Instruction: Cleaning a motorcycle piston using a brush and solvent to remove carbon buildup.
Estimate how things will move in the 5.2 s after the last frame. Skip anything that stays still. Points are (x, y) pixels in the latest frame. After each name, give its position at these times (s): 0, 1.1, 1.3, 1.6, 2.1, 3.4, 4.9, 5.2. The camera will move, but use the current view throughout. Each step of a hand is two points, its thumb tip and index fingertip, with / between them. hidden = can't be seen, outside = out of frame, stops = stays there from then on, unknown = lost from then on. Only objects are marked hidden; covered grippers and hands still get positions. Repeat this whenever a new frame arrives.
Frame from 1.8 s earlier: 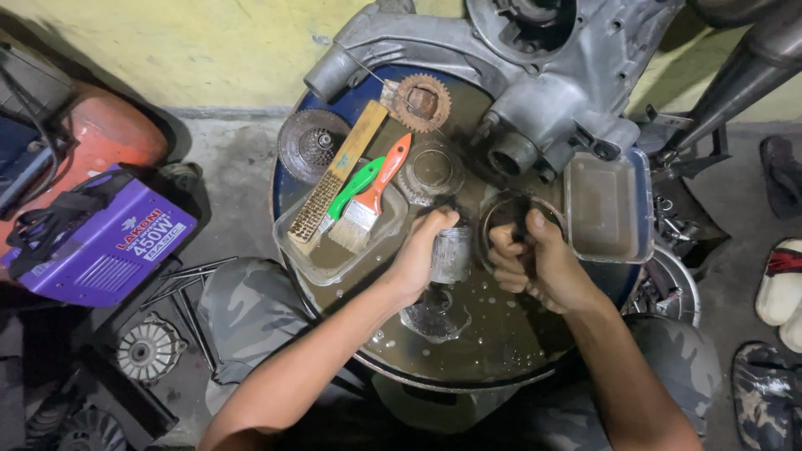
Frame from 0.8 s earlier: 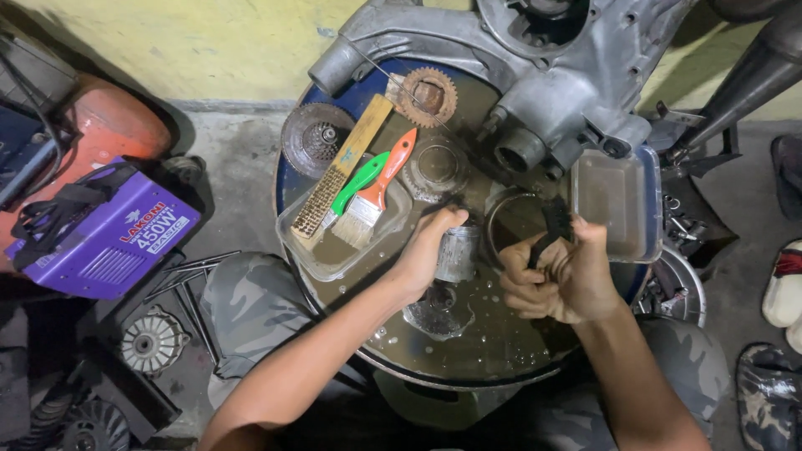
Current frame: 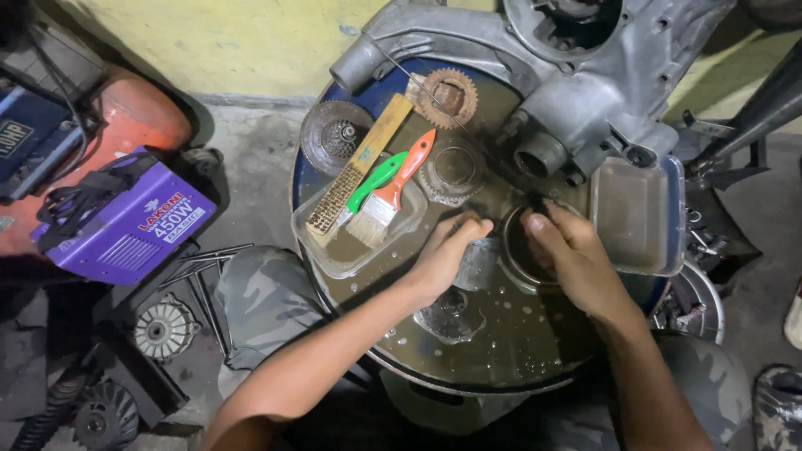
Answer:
grey metal piston: (476, 262) (469, 236) (468, 238) (467, 237) (482, 228) (452, 258) (457, 215) (460, 205)
small black scrubbing brush: (536, 207) (512, 210) (510, 215) (540, 207) (537, 209) (535, 191) (514, 223) (523, 217)
left hand: (486, 224)/(483, 241) (484, 204)/(486, 201) (488, 209)/(488, 202) (476, 201)/(477, 204) (514, 236)/(493, 195) (470, 279)/(464, 232) (482, 239)/(463, 185) (476, 234)/(459, 170)
right hand: (531, 211)/(523, 238) (514, 204)/(504, 216) (509, 210)/(499, 211) (536, 205)/(532, 194) (529, 203)/(528, 204) (525, 196)/(515, 196) (506, 235)/(519, 256) (512, 225)/(523, 213)

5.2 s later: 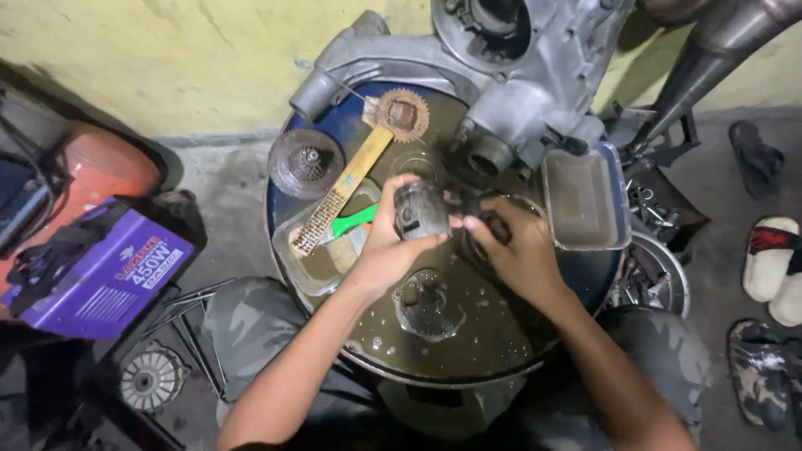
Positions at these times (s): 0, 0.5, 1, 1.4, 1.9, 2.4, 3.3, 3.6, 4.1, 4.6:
small black scrubbing brush: (480, 214) (529, 171) (473, 205) (479, 200) (477, 215) (469, 222) (484, 193) (482, 197) (470, 203) (464, 205)
left hand: (440, 235)/(416, 180) (421, 228)/(418, 175) (411, 224)/(417, 170) (442, 232)/(430, 168) (462, 238)/(437, 183) (449, 235)/(425, 174) (457, 233)/(439, 174) (440, 218)/(439, 177) (443, 215)/(435, 178) (403, 206)/(424, 171)
right hand: (470, 223)/(480, 211) (520, 175)/(518, 158) (474, 213)/(465, 198) (475, 204)/(473, 197) (469, 220)/(473, 217) (458, 225)/(463, 222) (480, 191)/(483, 194) (480, 193)/(482, 198) (472, 204)/(475, 209) (466, 206)/(467, 219)

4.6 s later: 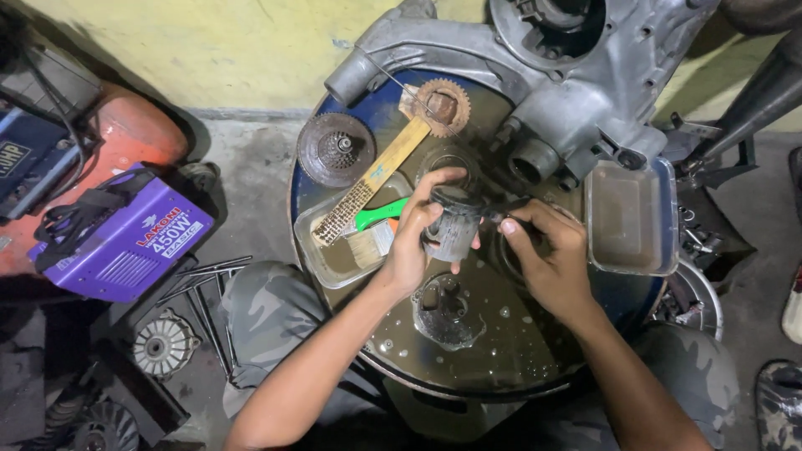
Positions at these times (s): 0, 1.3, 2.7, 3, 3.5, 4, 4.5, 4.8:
left hand: (438, 208)/(463, 172) (422, 188)/(470, 205) (480, 225)/(472, 192) (469, 223)/(465, 192) (455, 221)/(464, 187) (456, 209)/(467, 209) (461, 199)/(462, 182) (458, 191)/(461, 173)
right hand: (507, 215)/(504, 228) (508, 215)/(503, 228) (516, 215)/(520, 215) (511, 219)/(512, 217) (506, 223)/(507, 225) (498, 228)/(502, 233) (514, 212)/(518, 214) (511, 217)/(513, 219)

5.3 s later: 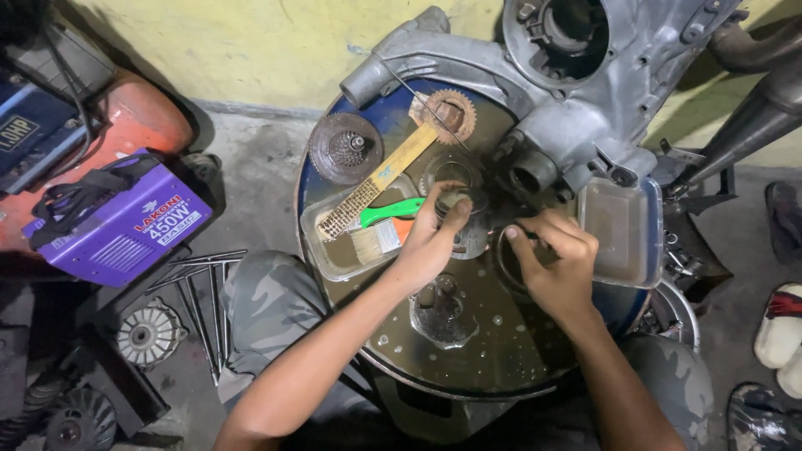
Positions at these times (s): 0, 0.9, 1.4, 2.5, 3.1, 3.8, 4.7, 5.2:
left hand: (463, 197)/(468, 185) (465, 198)/(469, 180) (464, 204)/(469, 193) (470, 211)/(475, 193) (489, 227)/(473, 192) (484, 216)/(472, 187) stops
right hand: (509, 225)/(511, 223) (513, 220)/(514, 222) (508, 224)/(511, 222) (509, 222)/(509, 224) (513, 221)/(512, 224) (508, 224)/(510, 230) (523, 224)/(513, 244) (518, 221)/(510, 224)

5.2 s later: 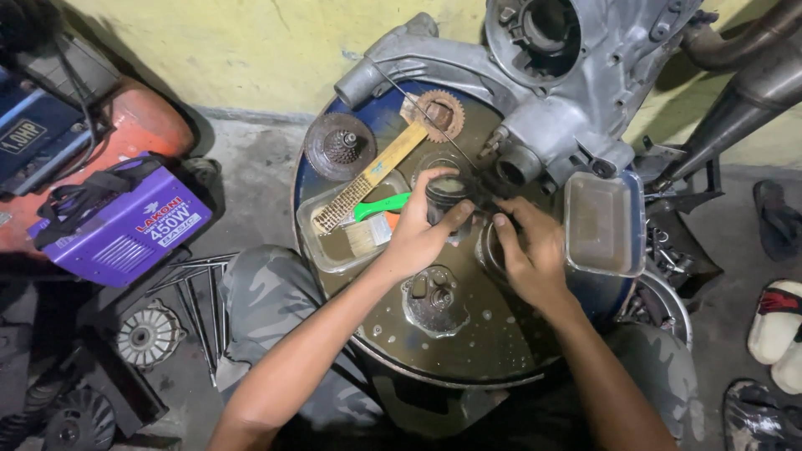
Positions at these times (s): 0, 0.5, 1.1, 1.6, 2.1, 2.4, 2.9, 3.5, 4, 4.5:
grey metal piston: (449, 203) (450, 204) (456, 208) (447, 210) (431, 196) (427, 192) (450, 213) (457, 213) (453, 216) (447, 213)
small black scrubbing brush: (496, 208) (493, 207) (500, 218) (486, 225) (470, 234) (487, 235) (501, 220) (483, 233) (486, 236) (510, 222)
left hand: (470, 203)/(459, 172) (476, 211)/(459, 175) (480, 233)/(461, 198) (472, 231)/(452, 188) (462, 209)/(440, 178) (461, 194)/(440, 172) (449, 191)/(464, 182) (442, 187)/(459, 183) (448, 191)/(461, 188) (448, 185)/(457, 181)
right hand: (500, 205)/(493, 210) (500, 210)/(488, 223) (493, 222)/(495, 233) (471, 229)/(481, 241) (454, 246)/(457, 239) (476, 238)/(476, 239) (487, 216)/(483, 221) (464, 227)/(465, 238) (470, 229)/(471, 234) (496, 215)/(501, 224)

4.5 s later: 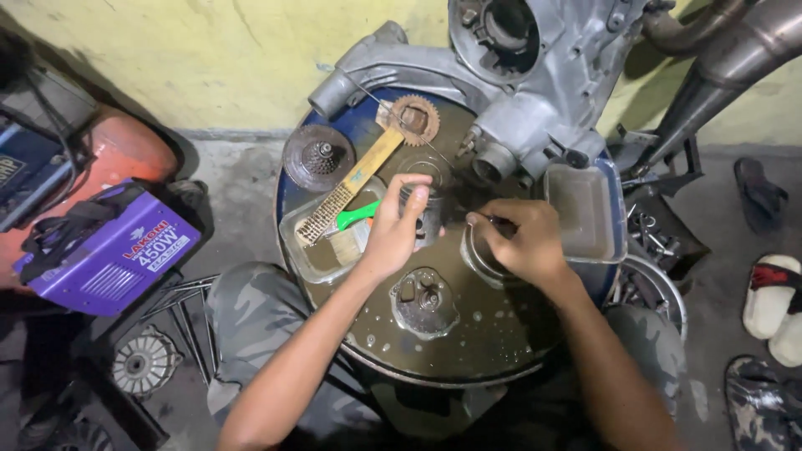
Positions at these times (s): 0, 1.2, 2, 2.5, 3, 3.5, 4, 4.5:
grey metal piston: (425, 215) (437, 215) (428, 220) (421, 199) (421, 202) (436, 212) (435, 207) (418, 203)
small black scrubbing brush: (486, 219) (483, 221) (509, 241) (474, 230) (479, 222) (482, 193) (478, 192) (471, 200)
left hand: (422, 188)/(432, 183) (424, 194)/(436, 186) (426, 190)/(438, 183) (438, 187)/(431, 167) (409, 174)/(422, 166) (420, 177)/(440, 179) (419, 172)/(442, 178) (403, 170)/(423, 169)
right hand: (472, 214)/(479, 222) (485, 219)/(491, 232) (493, 233)/(498, 236) (481, 240)/(482, 232) (469, 224)/(472, 219) (470, 191)/(472, 188) (464, 190)/(466, 191) (470, 197)/(466, 197)

